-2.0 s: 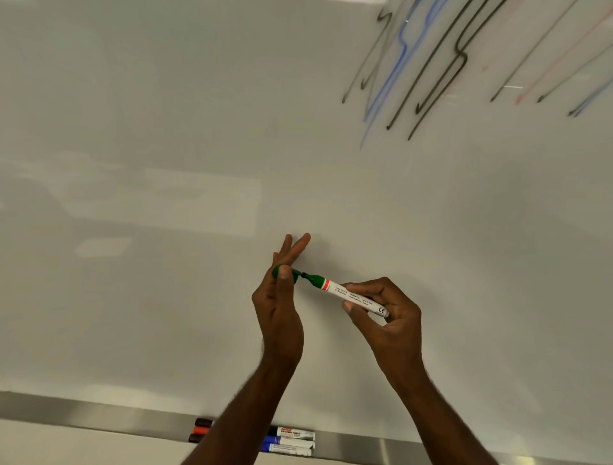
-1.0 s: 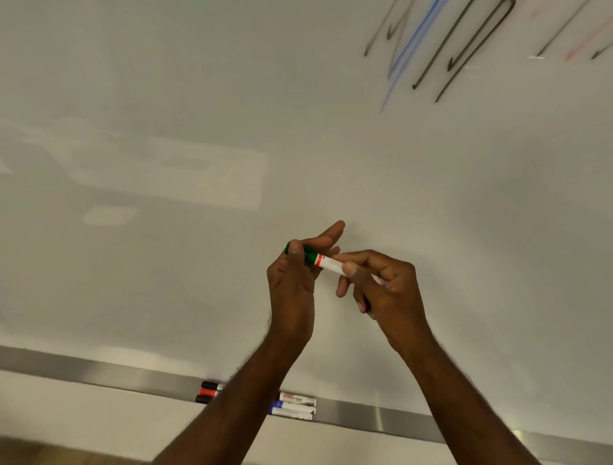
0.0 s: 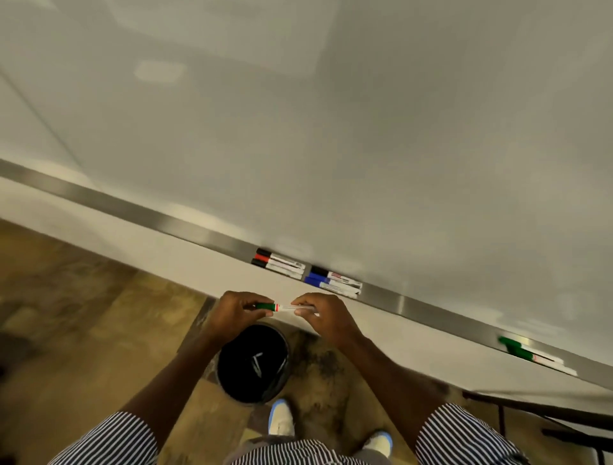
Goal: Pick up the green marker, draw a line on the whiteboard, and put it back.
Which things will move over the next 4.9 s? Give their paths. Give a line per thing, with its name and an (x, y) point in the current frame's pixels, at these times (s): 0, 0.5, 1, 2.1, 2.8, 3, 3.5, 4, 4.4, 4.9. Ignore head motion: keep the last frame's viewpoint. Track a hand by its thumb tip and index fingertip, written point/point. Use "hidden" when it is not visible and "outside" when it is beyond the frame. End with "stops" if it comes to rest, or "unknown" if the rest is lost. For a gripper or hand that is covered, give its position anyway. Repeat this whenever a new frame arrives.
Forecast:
green marker with red band: (533, 351) (533, 351) (533, 351) (533, 351) (541, 356) (543, 348) (587, 290) (522, 236) (490, 211) outside
green marker cap: (510, 342) (510, 342) (510, 342) hidden (529, 350) (530, 339) (543, 287) (489, 224) (453, 192) (428, 38)
left hand: (270, 316)/(275, 305) (278, 328)/(275, 297) (402, 332)/(402, 307) (531, 358)/(529, 346) (537, 360)/(536, 344) (538, 342)/(536, 332) (583, 279)/(550, 297) (493, 213)/(512, 202) (456, 176)/(478, 178) (432, 3)/(475, 28)
right hand: (297, 310)/(292, 304) (305, 311)/(301, 300) (417, 320)/(412, 312) (559, 371)/(556, 363) (551, 359)/(546, 353) (565, 354)/(563, 352) outside/(592, 280) (541, 225)/(510, 231) (490, 194)/(476, 197) outside

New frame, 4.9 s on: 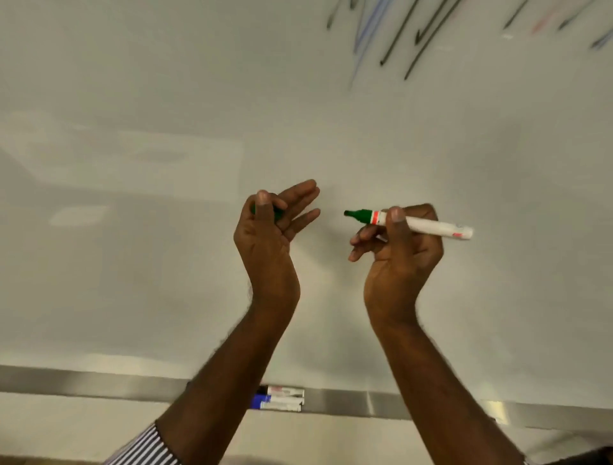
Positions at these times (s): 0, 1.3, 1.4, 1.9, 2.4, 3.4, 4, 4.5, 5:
green marker with red band: (410, 223) outside outside outside (322, 80) outside (324, 52) outside outside
green marker cap: (268, 211) outside outside outside outside outside outside outside outside
left hand: (261, 197)/(288, 208) outside outside outside outside outside outside outside outside
right hand: (391, 207)/(388, 218) outside outside outside (292, 59)/(289, 53) outside (293, 23)/(290, 14) outside outside

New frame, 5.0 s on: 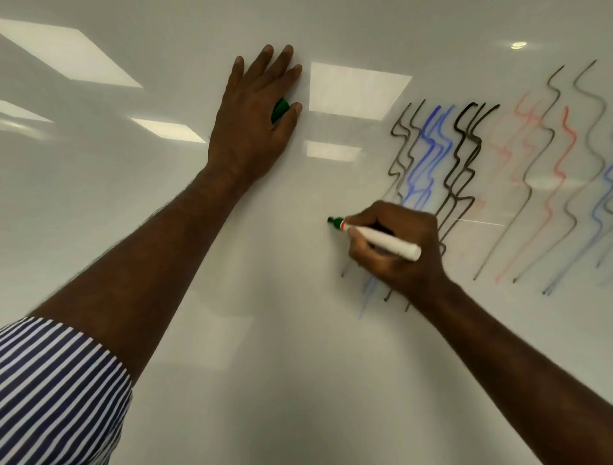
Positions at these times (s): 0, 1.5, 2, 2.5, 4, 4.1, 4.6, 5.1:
green marker with red band: (374, 237) outside outside outside hidden hidden hidden hidden
green marker cap: (281, 110) outside outside outside hidden hidden hidden hidden
left hand: (299, 98)/(292, 60) (225, 454)/(281, 449) outside outside outside outside outside outside
right hand: (353, 227)/(353, 227) outside outside outside outside outside outside outside

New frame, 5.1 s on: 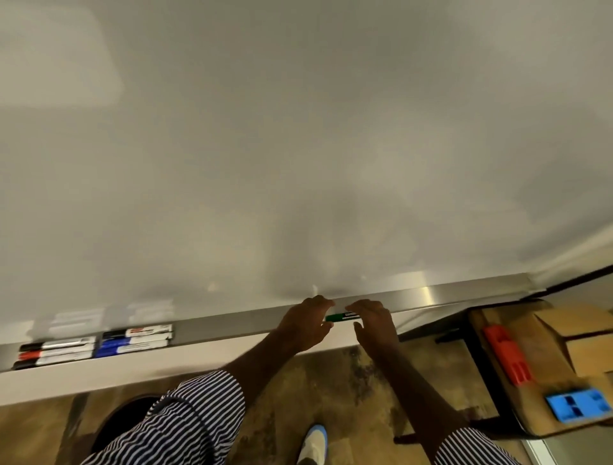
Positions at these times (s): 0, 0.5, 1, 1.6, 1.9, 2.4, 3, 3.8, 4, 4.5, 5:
green marker with black label: (349, 315) (351, 317) (334, 314) (195, 292) (127, 312) (73, 316) (121, 267) hidden hidden hidden hidden
green marker cap: (334, 317) (340, 318) (309, 312) (148, 289) (81, 304) (11, 305) outside hidden hidden hidden hidden
left hand: (332, 320)/(332, 300) (338, 319)/(331, 311) (308, 310)/(313, 319) (119, 291)/(164, 261) (63, 303)/(98, 287) outside/(14, 288) outside unknown
right hand: (354, 329)/(349, 312) (355, 321)/(346, 306) (346, 320)/(341, 307) (182, 282)/(188, 284) (125, 305)/(123, 304) (79, 291)/(83, 300) (106, 247)/(98, 255) unknown

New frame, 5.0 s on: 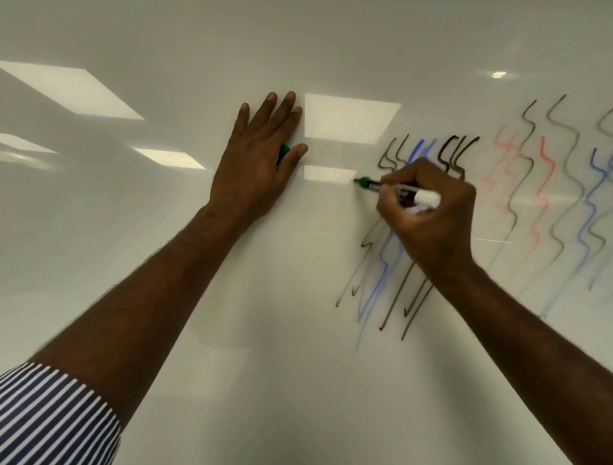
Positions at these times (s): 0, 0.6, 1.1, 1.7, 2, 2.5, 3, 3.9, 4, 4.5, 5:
green marker with black label: (397, 191) (333, 371) (411, 150) (381, 236) (349, 307) (408, 157) (398, 186) (368, 426) (371, 442) outside outside
green marker cap: (284, 152) (282, 155) (283, 156) (281, 158) (281, 159) (280, 159) (279, 162) (255, 240) (255, 292) outside outside
left hand: (301, 142)/(294, 103) (301, 143)/(293, 104) (302, 143)/(293, 105) (298, 145)/(291, 107) (301, 146)/(292, 108) (297, 146)/(291, 109) (296, 148)/(289, 112) (274, 220)/(265, 190) (271, 266)/(264, 233) outside/(273, 406) outside/(304, 434)
right hand: (384, 183)/(388, 182) (321, 360)/(327, 372) (399, 141)/(402, 141) (369, 225)/(369, 228) (338, 295)/(339, 301) (398, 149)/(395, 154) (387, 175)/(387, 185) (371, 424)/(375, 414) (373, 443)/(378, 430) outside outside

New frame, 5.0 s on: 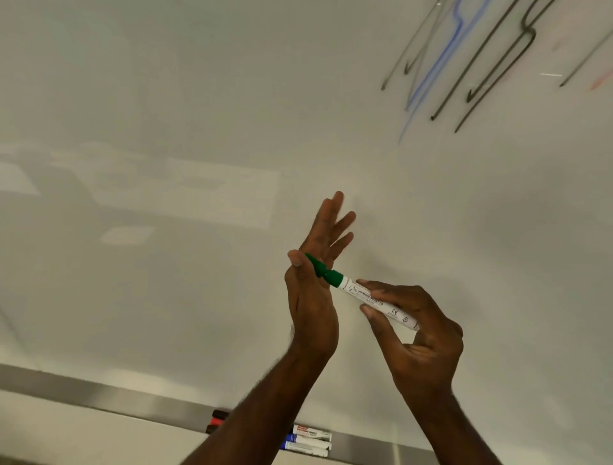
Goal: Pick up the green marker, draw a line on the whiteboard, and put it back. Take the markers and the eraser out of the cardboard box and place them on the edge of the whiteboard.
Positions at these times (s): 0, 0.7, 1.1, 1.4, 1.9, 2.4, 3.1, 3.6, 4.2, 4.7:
green marker with black label: (369, 297) (351, 325) (317, 402) outside outside hidden hidden hidden hidden hidden
green marker cap: (314, 265) (319, 314) (290, 401) outside outside hidden hidden hidden hidden hidden
left hand: (302, 244)/(337, 205) (307, 294)/(345, 297) (298, 410)/(301, 394) outside outside outside/(200, 444) outside/(292, 433) outside/(449, 440) outside outside
right hand: (363, 309)/(374, 289) (356, 319)/(349, 318) (327, 403)/(321, 396) outside outside outside/(241, 445) outside/(343, 435) outside/(495, 456) outside outside

